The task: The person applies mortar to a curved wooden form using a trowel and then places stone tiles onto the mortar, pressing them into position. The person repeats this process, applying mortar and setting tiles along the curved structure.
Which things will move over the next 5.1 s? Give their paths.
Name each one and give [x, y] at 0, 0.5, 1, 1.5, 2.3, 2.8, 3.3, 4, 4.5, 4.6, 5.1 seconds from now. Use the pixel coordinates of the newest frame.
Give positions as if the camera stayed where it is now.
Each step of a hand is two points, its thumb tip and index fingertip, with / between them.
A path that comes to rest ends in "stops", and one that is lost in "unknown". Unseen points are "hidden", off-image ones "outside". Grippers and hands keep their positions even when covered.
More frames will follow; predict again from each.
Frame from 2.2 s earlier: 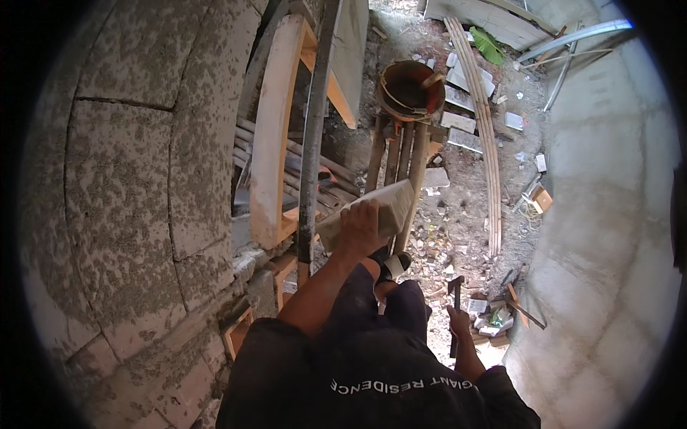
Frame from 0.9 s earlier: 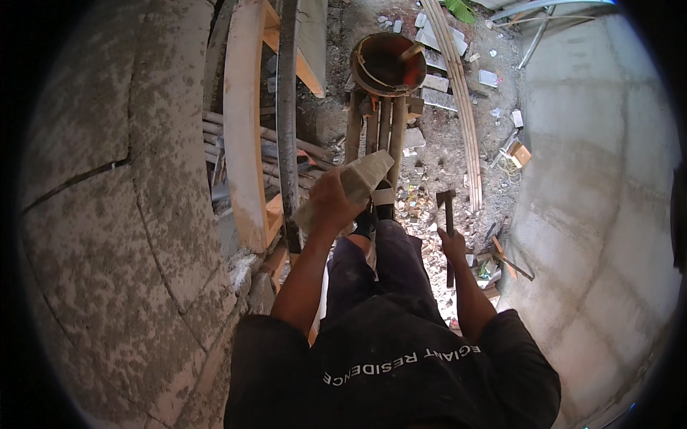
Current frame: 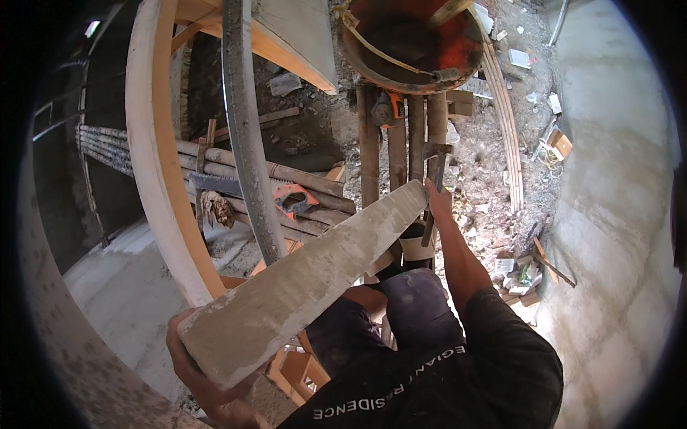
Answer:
long grey concrete block: [311, 277] [398, 192] [417, 162] [410, 163] [431, 153] [404, 163] stops
hatchet hammer: [436, 188] [552, 143] [556, 127] [578, 132] [264, 60] [237, 110] [240, 95] stops
wooden-handled trowel: [445, 13] [445, 13] [445, 13] [445, 13] [445, 13] [445, 13] [451, 4] [455, 20] [462, 30] [460, 45] [431, 74]
left hand: [244, 347]/[189, 314] [298, 267]/[263, 229] [329, 232]/[293, 197] [327, 218]/[303, 194] [323, 225]/[300, 201] [301, 219]/[283, 201] [392, 57]/[314, 38] [371, 85]/[372, 71] [374, 93]/[369, 74] stops
right hand: [426, 181]/[427, 188] [549, 131]/[541, 132] [544, 112]/[546, 120] [569, 119]/[574, 129] [239, 76]/[249, 60] [200, 121]/[205, 109] [426, 22]/[422, 7] [454, 23]/[457, 23] [472, 40]/[472, 38] [468, 51]/[469, 49] [460, 82]/[471, 86]

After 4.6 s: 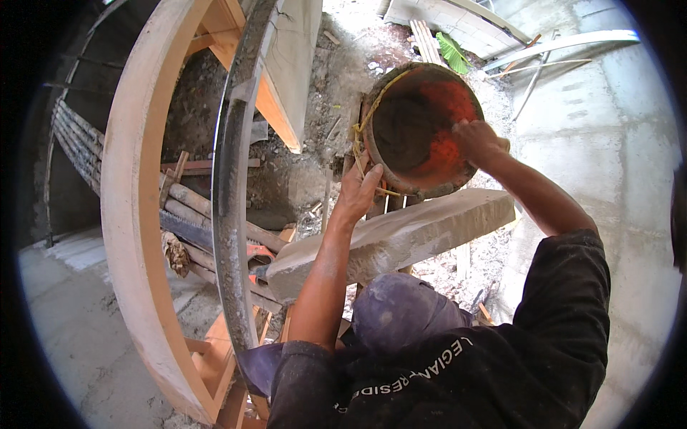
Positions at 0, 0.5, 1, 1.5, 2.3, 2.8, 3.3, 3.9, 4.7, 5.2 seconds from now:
orange mortar bucket: [423, 129] [416, 129] [413, 123] [411, 115] [325, 155] [309, 181] [283, 156] [297, 177] [312, 178] [302, 191]
wooden-handled trowel: [456, 131] [427, 157] [400, 81] [219, 71] [367, 96] [320, 203] [249, 155] [154, 374] [192, 410] [171, 352]
left hand: [378, 167]/[374, 147] [374, 168]/[372, 151] [374, 148]/[366, 142] [360, 136]/[374, 133] [247, 100]/[272, 120] [200, 206]/[225, 191] [202, 216]/[217, 194] [237, 207]/[234, 200] [253, 201]/[248, 191] [243, 212]/[266, 204]
right hand: [464, 138]/[464, 136] [455, 169]/[462, 172] [459, 102]/[450, 108] [291, 78]/[274, 56] [385, 117]/[386, 112] [355, 212]/[358, 203] [353, 135]/[341, 135] [176, 346]/[154, 345] [182, 399]/[179, 376] [181, 343]/[173, 313]

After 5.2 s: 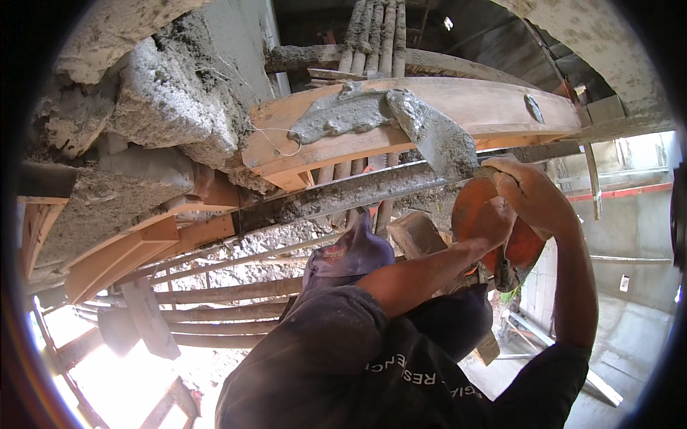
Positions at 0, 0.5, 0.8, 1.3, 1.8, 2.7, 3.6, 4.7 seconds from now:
orange mortar bucket: [499, 225] [517, 223] [525, 227] [524, 234] [527, 234] [522, 226] [506, 227] [503, 226]
wooden-handled trowel: [451, 148] [569, 202] [534, 243] [522, 235] [514, 258] [549, 174] [521, 136] [517, 140]
left hand: [512, 200]/[508, 211] [495, 180]/[496, 195] [502, 174]/[508, 185] [509, 176]/[510, 188] [520, 190]/[518, 199] [494, 176]/[499, 183] [503, 191]/[501, 202] [507, 195]/[502, 206]
right hand: [502, 178]/[491, 163] [590, 263]/[588, 256] [535, 270]/[539, 264] [518, 251]/[525, 238] [508, 267]/[514, 258] [569, 219]/[565, 217] [549, 165]/[552, 169] [545, 176]/[549, 177]

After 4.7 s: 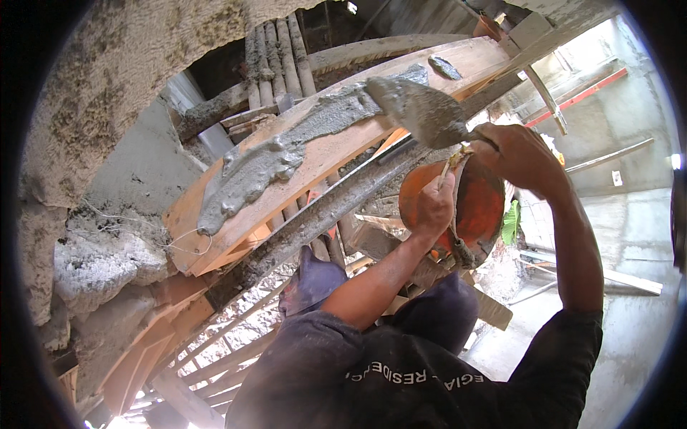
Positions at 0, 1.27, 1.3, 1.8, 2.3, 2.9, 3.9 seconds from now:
orange mortar bucket: [459, 206] [478, 204] [478, 203] [486, 203] [484, 200] [466, 185] [475, 201]
wooden-handled trowel: [435, 116] [508, 204] [502, 204] [501, 212] [461, 230] [513, 97] [522, 72]
left hand: [450, 173]/[452, 184] [432, 162]/[442, 168] [435, 162]/[445, 168] [461, 172]/[462, 179] [440, 158]/[450, 165] [427, 160]/[436, 161] [437, 179]/[443, 187]
right hand: [480, 143]/[488, 140] [524, 238]/[527, 233] [512, 238]/[518, 231] [499, 232]/[501, 230] [478, 251]/[472, 257] [524, 107]/[503, 108] [524, 74]/[531, 87]

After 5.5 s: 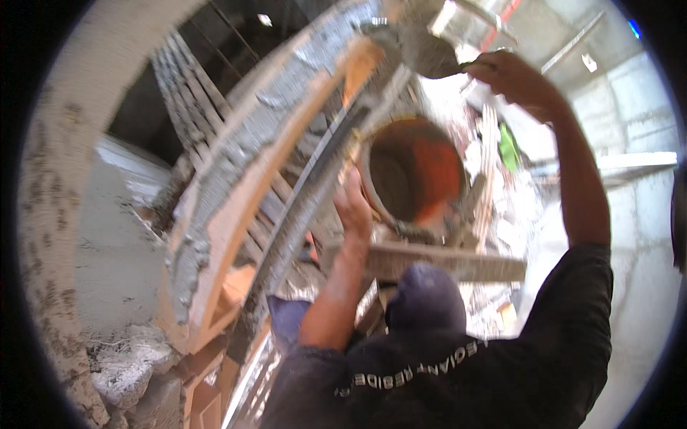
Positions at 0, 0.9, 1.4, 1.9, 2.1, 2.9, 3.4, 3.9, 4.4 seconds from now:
orange mortar bucket: [410, 176] [424, 187] [413, 164] [403, 177] [403, 178] [395, 183] [417, 195] [407, 188] [406, 182]
wooden-handled trowel: [438, 58] [417, 212] [438, 98] [394, 16] [405, 9] [381, 118] [456, 187] [399, 217] [348, 111]
left hand: [353, 172]/[365, 181] [346, 170]/[360, 167] [342, 165]/[360, 157] [342, 176]/[362, 188] [344, 174]/[364, 181] [346, 175]/[356, 170] [377, 178]/[390, 181] [332, 175]/[349, 183] [348, 168]/[366, 171]
right hand: [478, 75]/[474, 74] [440, 231]/[446, 230] [479, 121]/[479, 136] [408, 48]/[414, 39] [416, 44]/[425, 35] [420, 176]/[416, 146] [459, 207]/[462, 202] [431, 238]/[427, 238] [427, 162]/[417, 140]

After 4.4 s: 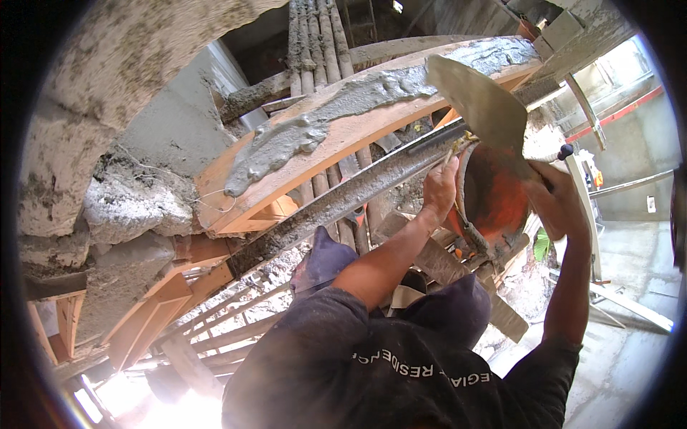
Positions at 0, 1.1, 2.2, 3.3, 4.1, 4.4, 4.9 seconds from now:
orange mortar bucket: [488, 198] [466, 201] hidden hidden [460, 207] stops
wooden-handled trowel: [494, 116] [300, 197] [278, 224] [359, 153] [422, 123] [478, 95] [476, 95]
right hand: [530, 183]/[526, 167] [347, 244]/[337, 207] [338, 248]/[316, 219] [418, 184]/[402, 158] [471, 163]/[465, 132] [502, 147]/[504, 122] [496, 143]/[501, 117]

